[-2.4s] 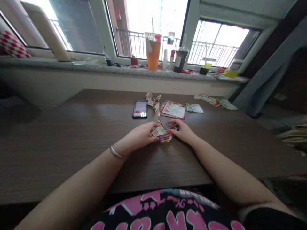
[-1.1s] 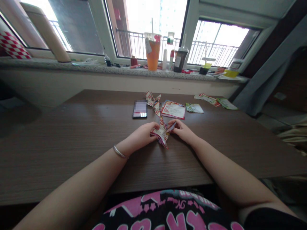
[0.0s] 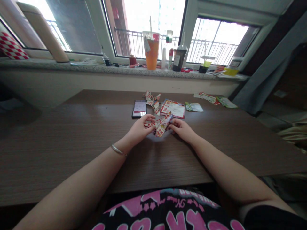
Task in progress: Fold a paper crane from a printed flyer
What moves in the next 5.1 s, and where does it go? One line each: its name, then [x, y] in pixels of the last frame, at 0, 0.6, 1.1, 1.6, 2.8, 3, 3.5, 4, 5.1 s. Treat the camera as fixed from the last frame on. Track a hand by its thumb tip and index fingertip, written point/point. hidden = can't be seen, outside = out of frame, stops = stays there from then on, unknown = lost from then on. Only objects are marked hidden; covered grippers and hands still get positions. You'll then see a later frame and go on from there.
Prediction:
creased red printed flyer: [161, 125] [162, 119] [162, 118] stops
left hand: [157, 127]/[156, 119] [158, 123]/[151, 114] [160, 123]/[156, 120] [159, 122]/[156, 121] [156, 119]/[155, 120] [157, 120]/[158, 121] [159, 122]/[156, 123] [156, 124]/[154, 125] [157, 120]/[154, 122]
right hand: [168, 126]/[168, 127] [169, 123]/[172, 124] [169, 124]/[169, 124] [168, 124]/[169, 122] [170, 121]/[175, 124] [169, 122]/[174, 125] [170, 122]/[175, 125] [170, 123]/[176, 126] [170, 122]/[173, 126]

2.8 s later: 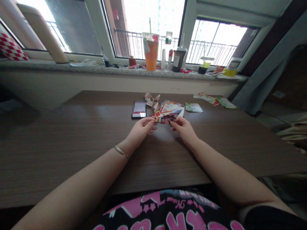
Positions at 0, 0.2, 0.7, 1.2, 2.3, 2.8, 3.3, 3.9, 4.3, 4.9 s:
creased red printed flyer: [165, 118] [164, 118] [163, 118] [163, 119] [163, 118] [163, 118] [162, 119] [164, 127] [166, 126] [168, 124]
left hand: [156, 120]/[154, 121] [157, 121]/[157, 122] [158, 123]/[156, 124] [156, 125]/[154, 126] [157, 121]/[154, 123] [158, 122]/[156, 125] [156, 121]/[145, 114] [163, 137]/[164, 124] [163, 138]/[165, 125] [155, 132]/[165, 120]
right hand: [170, 122]/[174, 125] [169, 123]/[174, 126] [169, 123]/[174, 126] [169, 124]/[175, 127] [169, 123]/[172, 127] [170, 121]/[174, 126] [169, 122]/[169, 123] [168, 122]/[168, 118] stops

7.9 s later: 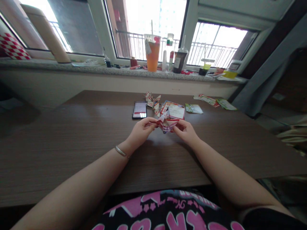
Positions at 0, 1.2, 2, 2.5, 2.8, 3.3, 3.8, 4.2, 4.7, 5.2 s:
left hand: [158, 124]/[158, 123] [158, 127]/[159, 126] [160, 130]/[156, 120] [158, 126]/[158, 125] [156, 125]/[157, 122] [150, 120]/[154, 120] [154, 126]/[156, 115] [154, 123]/[154, 121] [156, 121]/[153, 122] [159, 122]/[156, 124]
right hand: [170, 127]/[166, 123] [170, 124]/[171, 128] [170, 127]/[173, 128] [169, 128]/[167, 125] [170, 127]/[168, 124] [173, 124]/[169, 121] [172, 124]/[168, 120] [178, 118]/[171, 118] [174, 118]/[171, 115] [171, 121]/[170, 117]

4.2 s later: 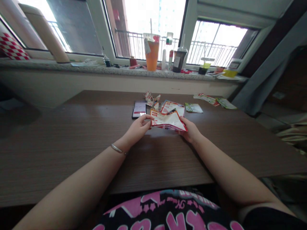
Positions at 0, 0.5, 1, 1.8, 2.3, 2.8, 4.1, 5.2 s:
creased red printed flyer: [167, 121] [168, 123] [167, 127] [165, 125] [164, 121] [161, 115] [164, 114] [161, 119]
left hand: [153, 122]/[154, 120] [156, 120]/[153, 121] [159, 121]/[156, 123] [159, 122]/[149, 112] [157, 120]/[152, 118] [159, 119]/[158, 114] [160, 122]/[159, 116] [161, 124]/[147, 106]
right hand: [177, 117]/[171, 117] [174, 117]/[171, 114] [171, 120]/[170, 116] [168, 121]/[175, 118] [167, 121]/[170, 119] [165, 123]/[163, 116] [169, 118]/[165, 116] [167, 120]/[167, 121]

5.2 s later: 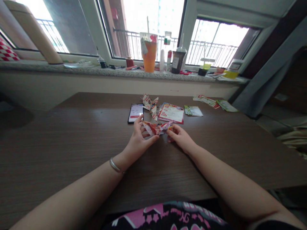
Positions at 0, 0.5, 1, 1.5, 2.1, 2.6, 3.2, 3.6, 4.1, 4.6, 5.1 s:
creased red printed flyer: [158, 129] [161, 123] [160, 125] [162, 132] [163, 133] [162, 135] [161, 134] [162, 135] [162, 136] [162, 137] [161, 142]
left hand: [158, 136]/[143, 115] [158, 136]/[143, 115] [152, 131]/[153, 126] [153, 134]/[158, 127] [153, 134]/[158, 129] [153, 135]/[160, 134] [152, 136]/[154, 137] [154, 139]/[154, 139] [155, 140]/[155, 124] [160, 143]/[162, 132] [160, 144]/[162, 138]
right hand: [165, 131]/[165, 131] [169, 131]/[168, 120] [170, 130]/[173, 116] [168, 131]/[166, 131] [167, 136]/[164, 129] [165, 139]/[163, 138] [163, 151]/[159, 146] [163, 151]/[158, 149] [162, 153]/[156, 146] [161, 148]/[158, 145] [163, 153]/[165, 147]

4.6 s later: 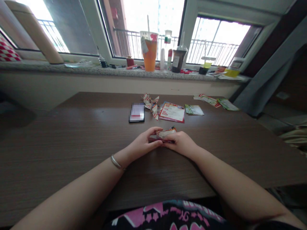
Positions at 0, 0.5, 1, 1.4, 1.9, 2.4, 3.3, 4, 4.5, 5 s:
creased red printed flyer: [163, 135] [162, 140] [164, 135] [164, 135] [163, 129] [162, 123] [162, 120] [164, 121] [162, 121] [161, 122]
left hand: [162, 141]/[163, 131] [161, 142]/[163, 136] [163, 147]/[162, 131] [162, 147]/[161, 129] [160, 134]/[154, 123] [153, 126]/[149, 122] [155, 132]/[154, 127] [153, 130]/[152, 131] [152, 127]/[152, 124] [153, 128]/[151, 127]
right hand: [162, 146]/[160, 143] [165, 151]/[166, 145] [169, 140]/[167, 138] [168, 138]/[166, 135] [169, 134]/[170, 132] [170, 129]/[169, 129] [171, 126]/[169, 128] [172, 126]/[169, 126] [170, 128]/[169, 129] [169, 129]/[170, 132]

